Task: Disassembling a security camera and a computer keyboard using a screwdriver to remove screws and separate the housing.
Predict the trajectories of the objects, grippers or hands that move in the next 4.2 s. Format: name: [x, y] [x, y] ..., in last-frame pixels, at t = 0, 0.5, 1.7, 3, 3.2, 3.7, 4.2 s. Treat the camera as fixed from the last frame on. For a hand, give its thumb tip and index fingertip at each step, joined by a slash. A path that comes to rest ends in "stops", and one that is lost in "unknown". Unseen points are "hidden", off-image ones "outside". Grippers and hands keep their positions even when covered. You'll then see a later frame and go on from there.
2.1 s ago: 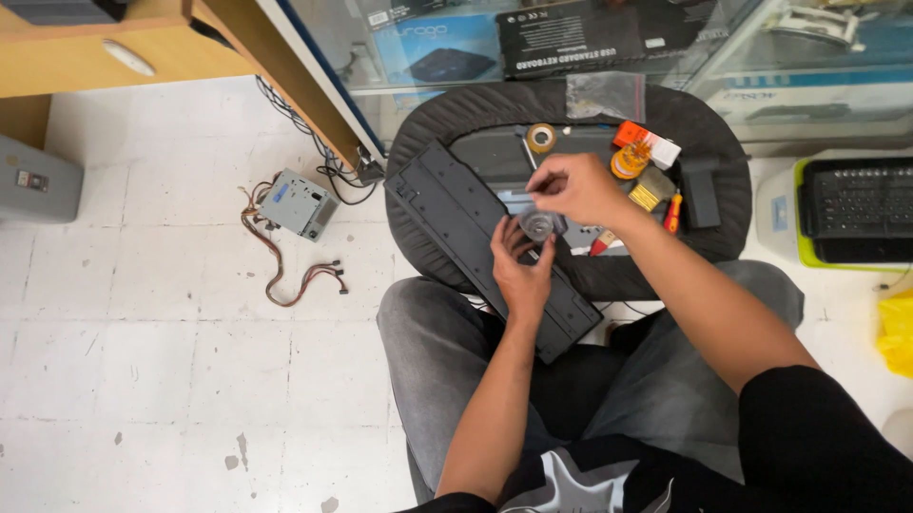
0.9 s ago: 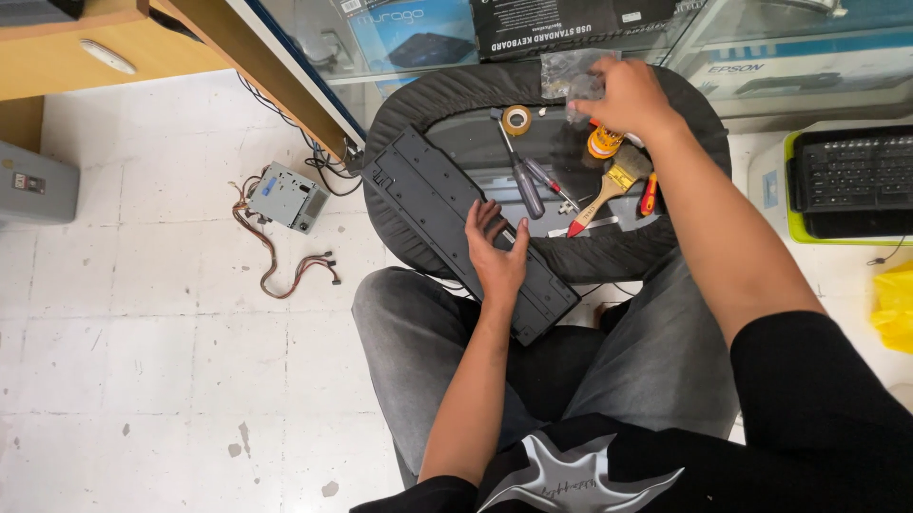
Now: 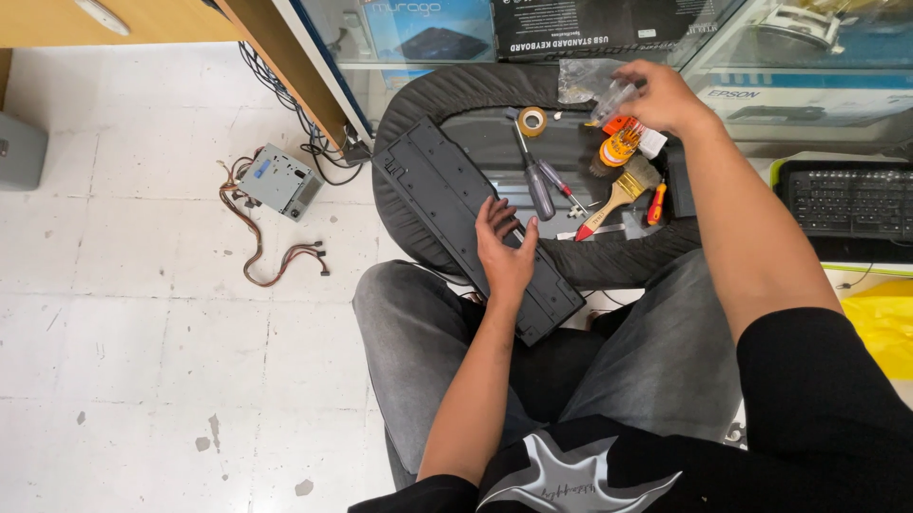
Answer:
small screwdriver with translucent handle and red collar: [556, 181] [556, 181] [556, 181] [559, 173] [563, 159] [539, 234] [528, 246]
left hand: [531, 221]/[489, 198] [533, 220]/[490, 198] [462, 279]/[441, 272] [465, 254]/[448, 240] [465, 258]/[441, 240] [498, 254]/[491, 230] [505, 261]/[502, 237]
right hand: [619, 111]/[612, 75] [634, 105]/[604, 74] [678, 177]/[680, 171] [579, 189]/[586, 185] [583, 179]/[586, 179] [525, 256]/[522, 243] [523, 263]/[517, 252]

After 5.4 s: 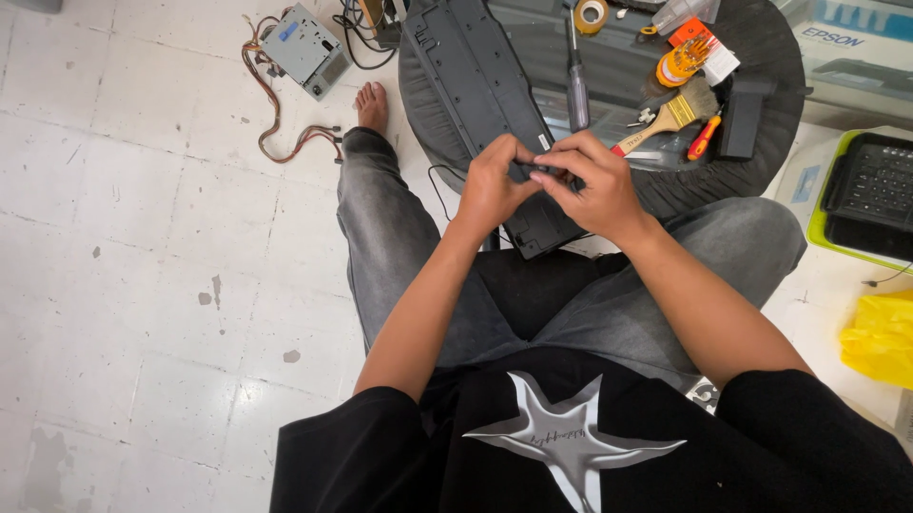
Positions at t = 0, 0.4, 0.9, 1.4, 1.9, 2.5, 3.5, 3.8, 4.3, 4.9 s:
small screwdriver with translucent handle and red collar: [524, 170] [528, 167] [530, 169] [531, 169] [534, 169] [537, 161] [542, 164] [548, 163] [541, 160] [540, 169]
left hand: [550, 176]/[534, 161] [543, 178]/[541, 156] [551, 180]/[549, 160] [551, 182]/[553, 159] [552, 181]/[550, 155] [556, 179]/[548, 152] [537, 176]/[542, 161] [542, 176]/[529, 166] [538, 178]/[526, 159] [534, 182]/[536, 165]
right hand: [538, 169]/[537, 158] [543, 167]/[531, 159] [539, 166]/[540, 158] [543, 166]/[537, 158] [546, 168]/[539, 154] [546, 159]/[543, 149] [552, 156]/[535, 151] [542, 165]/[538, 143] [537, 168]/[532, 148] [559, 157]/[531, 161]

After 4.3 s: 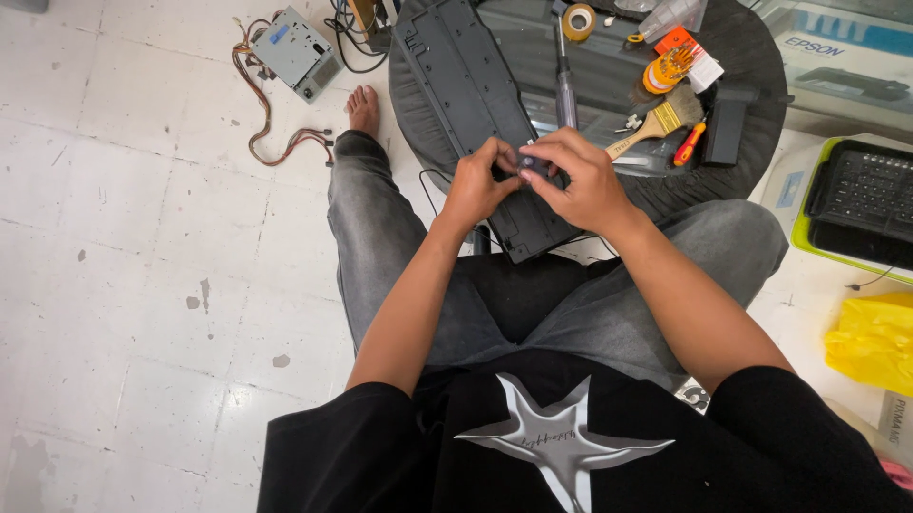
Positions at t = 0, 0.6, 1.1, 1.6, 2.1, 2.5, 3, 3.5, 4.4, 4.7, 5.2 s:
small screwdriver with translucent handle and red collar: [529, 162] [528, 172] [540, 158] [543, 172] [592, 139] [698, 98] [655, 97] [532, 146] [575, 138] stops
left hand: [526, 181]/[515, 161] [522, 184]/[524, 168] [522, 191]/[520, 155] [520, 189]/[519, 172] [521, 179]/[515, 172] [567, 151]/[562, 144] [538, 133]/[537, 125] [456, 152]/[454, 137] [478, 155]/[475, 142] stops
right hand: [524, 170]/[519, 151] [546, 160]/[518, 163] [533, 164]/[528, 139] [556, 165]/[536, 174] [628, 125]/[604, 123] [737, 97]/[738, 78] [691, 98]/[685, 80] [544, 142]/[541, 120] [584, 129]/[588, 112] stops

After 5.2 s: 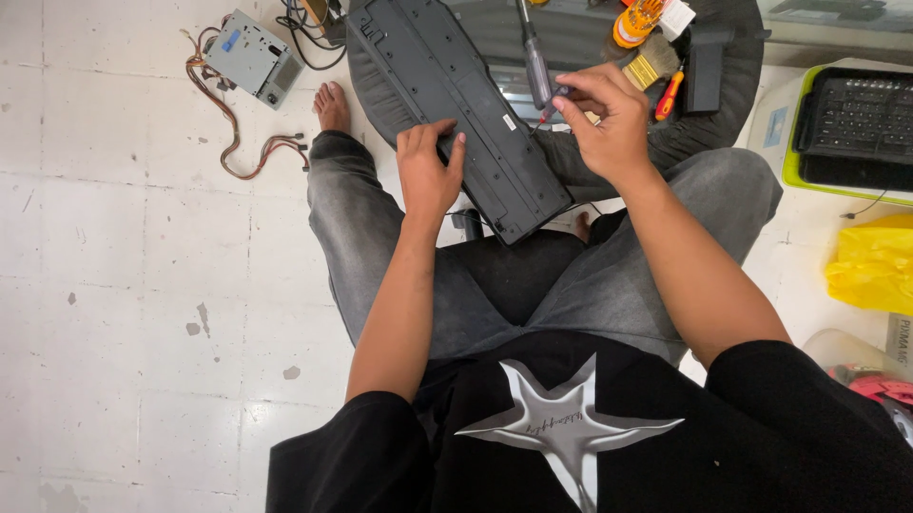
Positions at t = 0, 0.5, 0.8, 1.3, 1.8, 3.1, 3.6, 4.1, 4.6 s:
left hand: [460, 138]/[454, 123] [461, 137]/[454, 124] [461, 137]/[454, 123] [463, 137]/[456, 123] [462, 137]/[456, 124] [553, 129]/[541, 117] [557, 124]/[549, 83] [555, 128]/[531, 114] [549, 134]/[537, 112]
right hand: [556, 98]/[559, 78] [554, 101]/[556, 83] [555, 100]/[553, 86] [553, 103]/[553, 86] [553, 102]/[552, 88] [552, 112]/[546, 98] [556, 99]/[561, 88] [547, 100]/[552, 91] [548, 106]/[542, 88]

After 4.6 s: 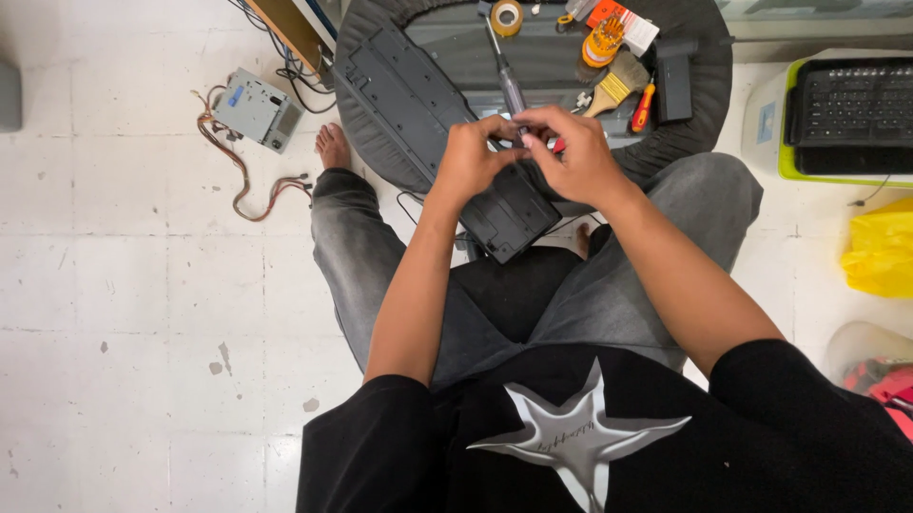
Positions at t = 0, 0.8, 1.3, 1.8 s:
left hand: [529, 157]/[515, 138] [519, 160]/[517, 138] [523, 170]/[512, 129] [509, 167]/[515, 135]
right hand: [520, 134]/[511, 119] [526, 133]/[511, 118] [520, 138]/[517, 117] [543, 128]/[525, 111]

